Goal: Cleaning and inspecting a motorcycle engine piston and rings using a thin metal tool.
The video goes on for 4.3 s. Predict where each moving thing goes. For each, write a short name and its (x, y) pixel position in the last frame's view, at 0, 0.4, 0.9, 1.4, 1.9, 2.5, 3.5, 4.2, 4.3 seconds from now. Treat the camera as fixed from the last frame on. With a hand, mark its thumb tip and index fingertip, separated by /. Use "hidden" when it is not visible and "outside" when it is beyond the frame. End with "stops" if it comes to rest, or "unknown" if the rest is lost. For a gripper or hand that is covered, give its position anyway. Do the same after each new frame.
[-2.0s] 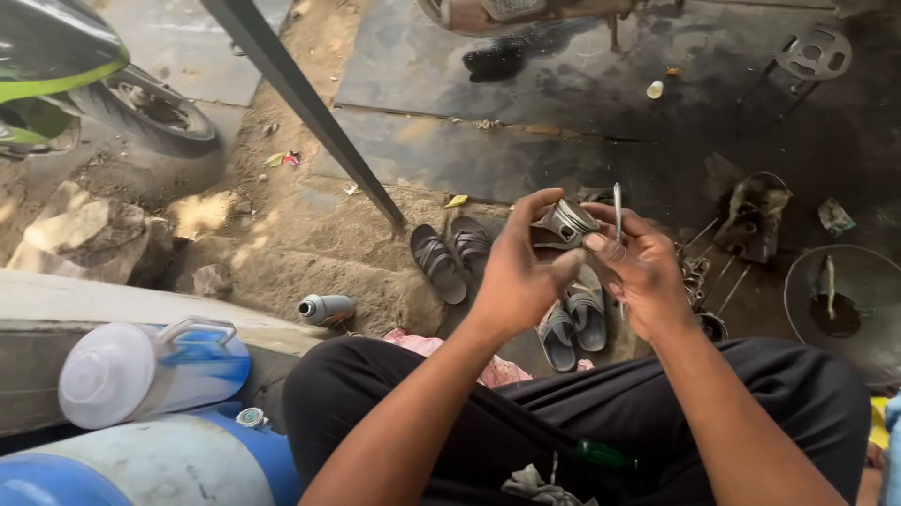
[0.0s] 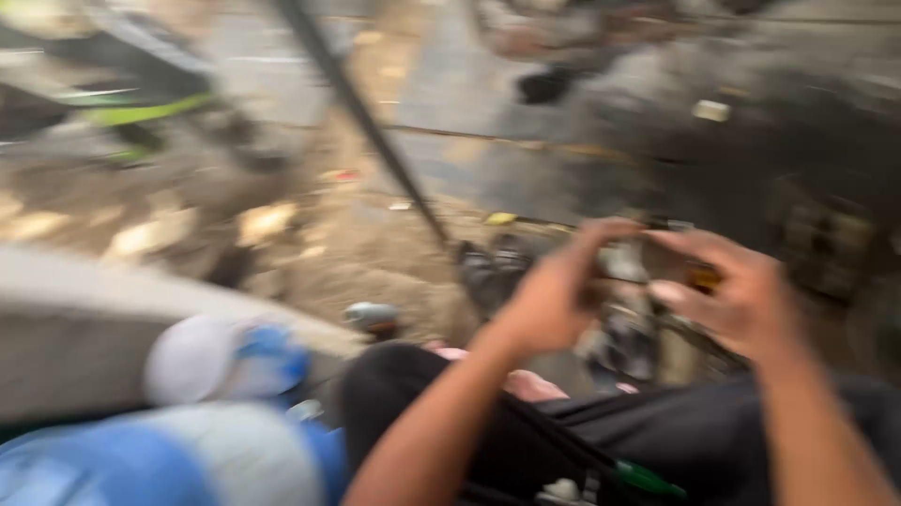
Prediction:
metal engine piston: (622, 259) (582, 250) (587, 258) (591, 256) (591, 258) (585, 259) (555, 250) (556, 268) (554, 269)
thin screwdriver shaft with yellow sleeve: (700, 275) (640, 252) (652, 238) (646, 257) (645, 251) (639, 262) (620, 267) (610, 273) (610, 274)
left hand: (610, 304)/(637, 230) (576, 279)/(581, 216) (573, 286)/(587, 227) (571, 284)/(587, 230) (570, 287)/(591, 242) (574, 285)/(587, 239) (573, 247)/(571, 220) (550, 238)/(552, 252) (548, 239)/(553, 256)
right hand: (670, 296)/(673, 246) (605, 279)/(599, 227) (630, 262)/(615, 238) (627, 255)/(619, 245) (620, 253)/(616, 245) (621, 252)/(613, 247) (590, 268)/(573, 248) (568, 299)/(563, 252) (566, 300)/(563, 253)

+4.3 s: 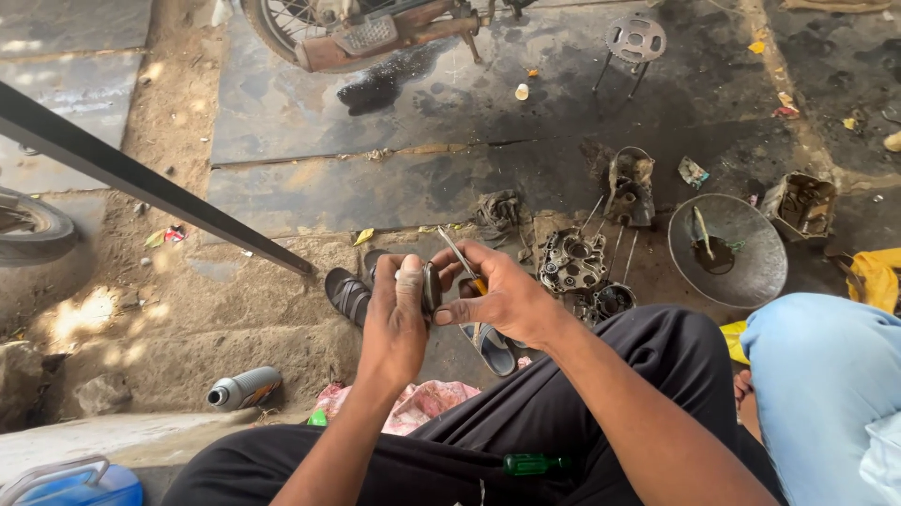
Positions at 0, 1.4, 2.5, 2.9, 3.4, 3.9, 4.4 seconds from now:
metal engine piston: (424, 288) (414, 277) (431, 278) (428, 273) (424, 278) (440, 274) (439, 281)
thin screwdriver shaft with yellow sleeve: (477, 282) (484, 278) (490, 272) (488, 275) (487, 278) (499, 267) (488, 277)
left hand: (410, 260)/(423, 275) (416, 271)/(419, 246) (439, 277)/(439, 245) (430, 276)/(416, 229) (418, 269)/(400, 229) (430, 262)/(437, 243) (433, 258)/(439, 252)
right hand: (438, 319)/(432, 269) (445, 294)/(436, 259) (450, 285)/(442, 253) (447, 283)/(440, 259) (447, 285)/(441, 259) (467, 275)/(459, 255) (459, 285)/(458, 263)

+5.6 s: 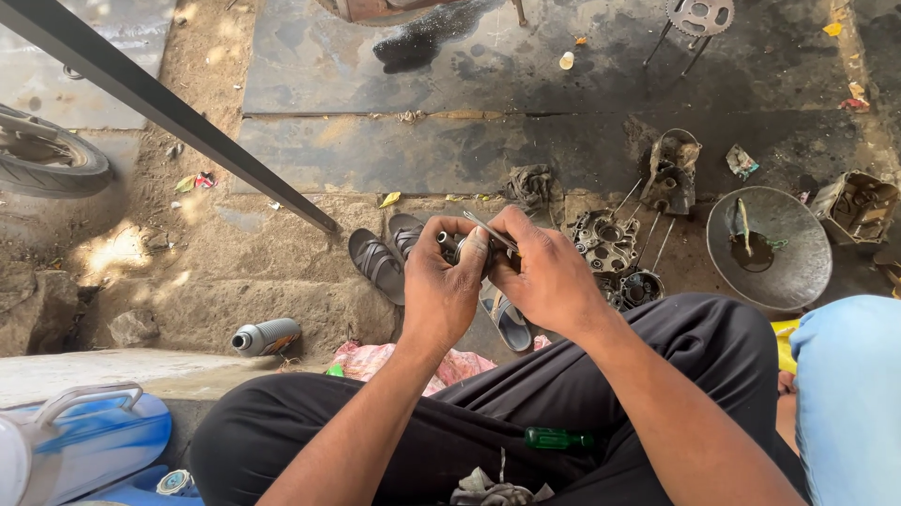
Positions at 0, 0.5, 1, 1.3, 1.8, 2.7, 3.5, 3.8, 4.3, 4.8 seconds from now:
metal engine piston: (469, 252) (467, 251) (467, 253) (458, 256) (460, 257) (452, 254) (455, 256) (458, 256) (457, 259) (458, 279)
thin screwdriver shaft with yellow sleeve: (511, 249) (514, 248) (513, 250) (517, 258) (521, 256) (517, 260) (526, 265) (521, 264) (517, 264) (532, 255)
left hand: (482, 231)/(475, 237) (483, 230)/(472, 238) (480, 229)/(473, 239) (469, 230)/(464, 238) (480, 236)/(472, 244) (468, 226)/(461, 238) (469, 238)/(449, 222) (475, 238)/(453, 223) (474, 238)/(459, 239) (447, 240)/(452, 256)
right hand: (484, 265)/(491, 234) (490, 266)/(494, 231) (483, 266)/(489, 231) (493, 267)/(482, 240) (480, 262)/(490, 259) (477, 262)/(481, 261) (489, 276)/(475, 246) (484, 277)/(476, 251) (490, 278)/(484, 257) (495, 274)/(479, 244)

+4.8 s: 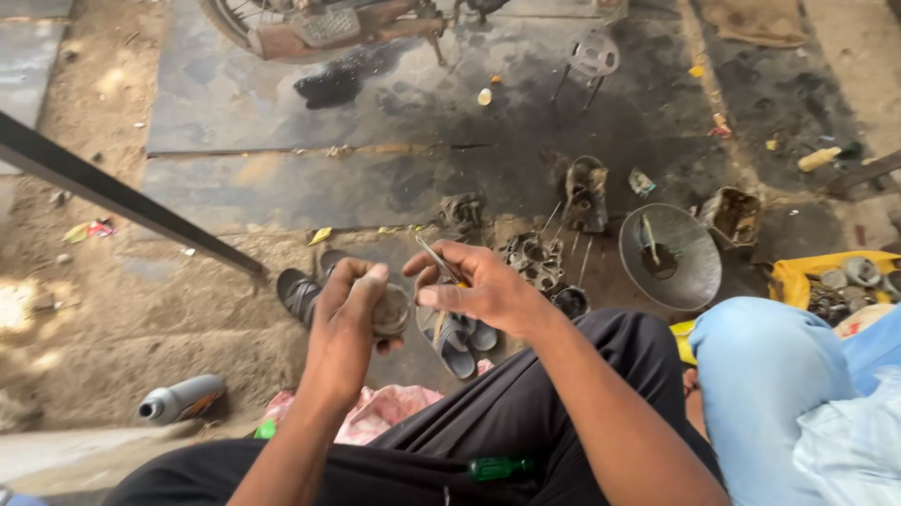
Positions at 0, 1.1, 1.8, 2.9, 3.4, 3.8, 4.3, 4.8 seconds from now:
metal engine piston: (389, 309) (385, 316) (405, 311) (412, 310) (418, 306) (418, 279) (394, 262) (393, 262)
thin screwdriver shaft with yellow sleeve: (458, 281) (443, 303) (459, 303) (466, 298) (465, 295) (484, 260) (487, 234) (488, 239)
left hand: (375, 273)/(382, 288) (357, 249)/(405, 265) (358, 236)/(433, 257) (367, 239)/(436, 264) (380, 244)/(439, 258) (441, 306)/(421, 230) (417, 290)/(390, 236) (415, 278)/(384, 239)
right hand: (424, 302)/(408, 274) (407, 342)/(384, 287) (439, 328)/(401, 280) (438, 325)/(407, 282) (446, 318)/(413, 281) (466, 260)/(446, 237) (482, 228)/(463, 222) (507, 210)/(473, 239)

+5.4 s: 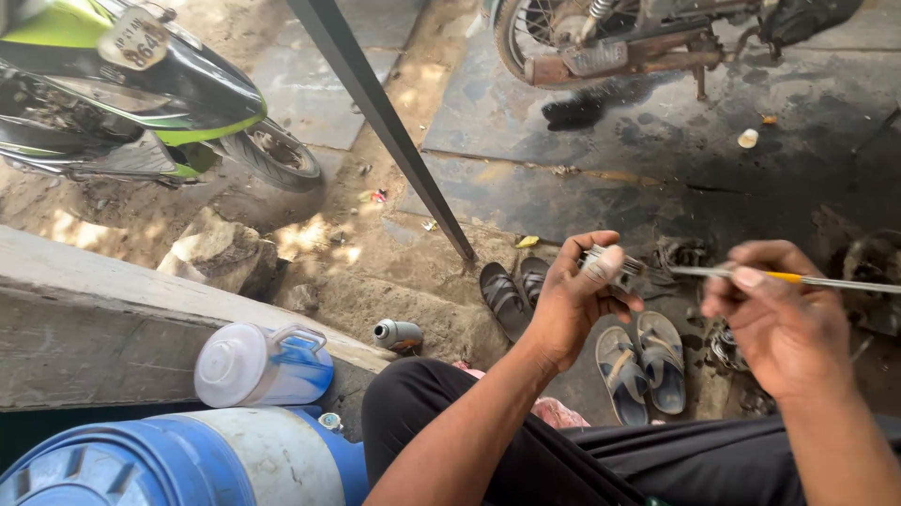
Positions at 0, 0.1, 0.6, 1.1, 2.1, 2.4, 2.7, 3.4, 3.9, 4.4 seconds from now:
thin screwdriver shaft with yellow sleeve: (781, 278) (766, 280) (738, 318) (714, 323) (720, 329) (720, 327) (725, 326) (728, 328) (727, 327) (719, 328)
left hand: (613, 251)/(614, 237) (603, 245)/(621, 238) (573, 235)/(627, 255) (562, 231)/(622, 257) (568, 230)/(625, 260) (573, 235)/(622, 252) (576, 236)/(623, 249) (572, 237)/(629, 251) (579, 240)/(635, 257) (584, 241)/(639, 259)
right hand: (746, 277)/(751, 274) (721, 280)/(721, 265) (691, 302)/(698, 286) (662, 311)/(671, 297) (671, 314)/(678, 298) (672, 313)/(679, 294) (674, 310)/(679, 292) (677, 312)/(682, 297) (674, 313)/(677, 295) (666, 312)/(671, 295)

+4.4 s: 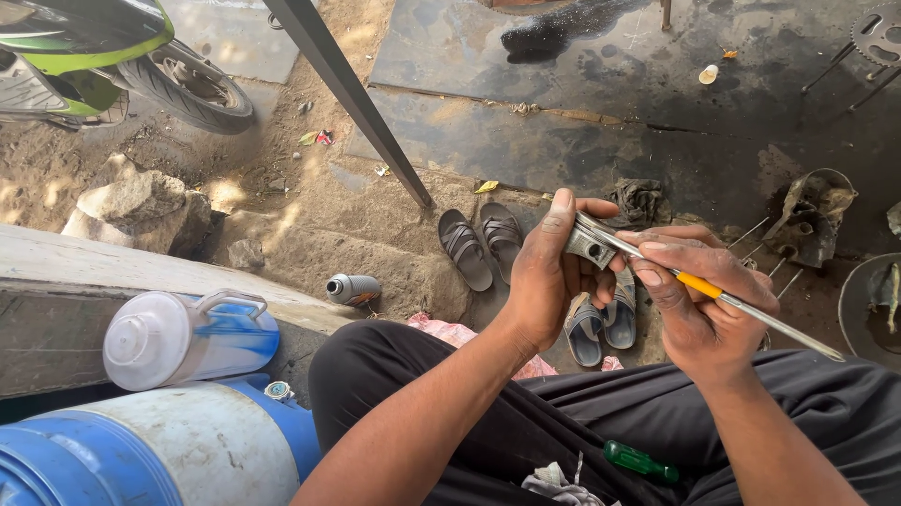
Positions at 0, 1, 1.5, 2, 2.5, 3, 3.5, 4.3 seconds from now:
thin screwdriver shaft with yellow sleeve: (701, 285) (707, 289) (712, 282) (722, 275) (730, 271) (745, 265) stops
left hand: (555, 193)/(614, 212) (547, 192)/(612, 211) (561, 203)/(609, 204) (572, 208)/(607, 204) (565, 208)/(600, 198) (594, 256)/(599, 196) (595, 256)/(596, 194) (605, 257)/(599, 198)
right hand: (644, 270)/(650, 251) (649, 274)/(653, 257) (652, 271)/(658, 255) (666, 272)/(666, 254) (676, 265)/(673, 251) (693, 257)/(690, 247) stops

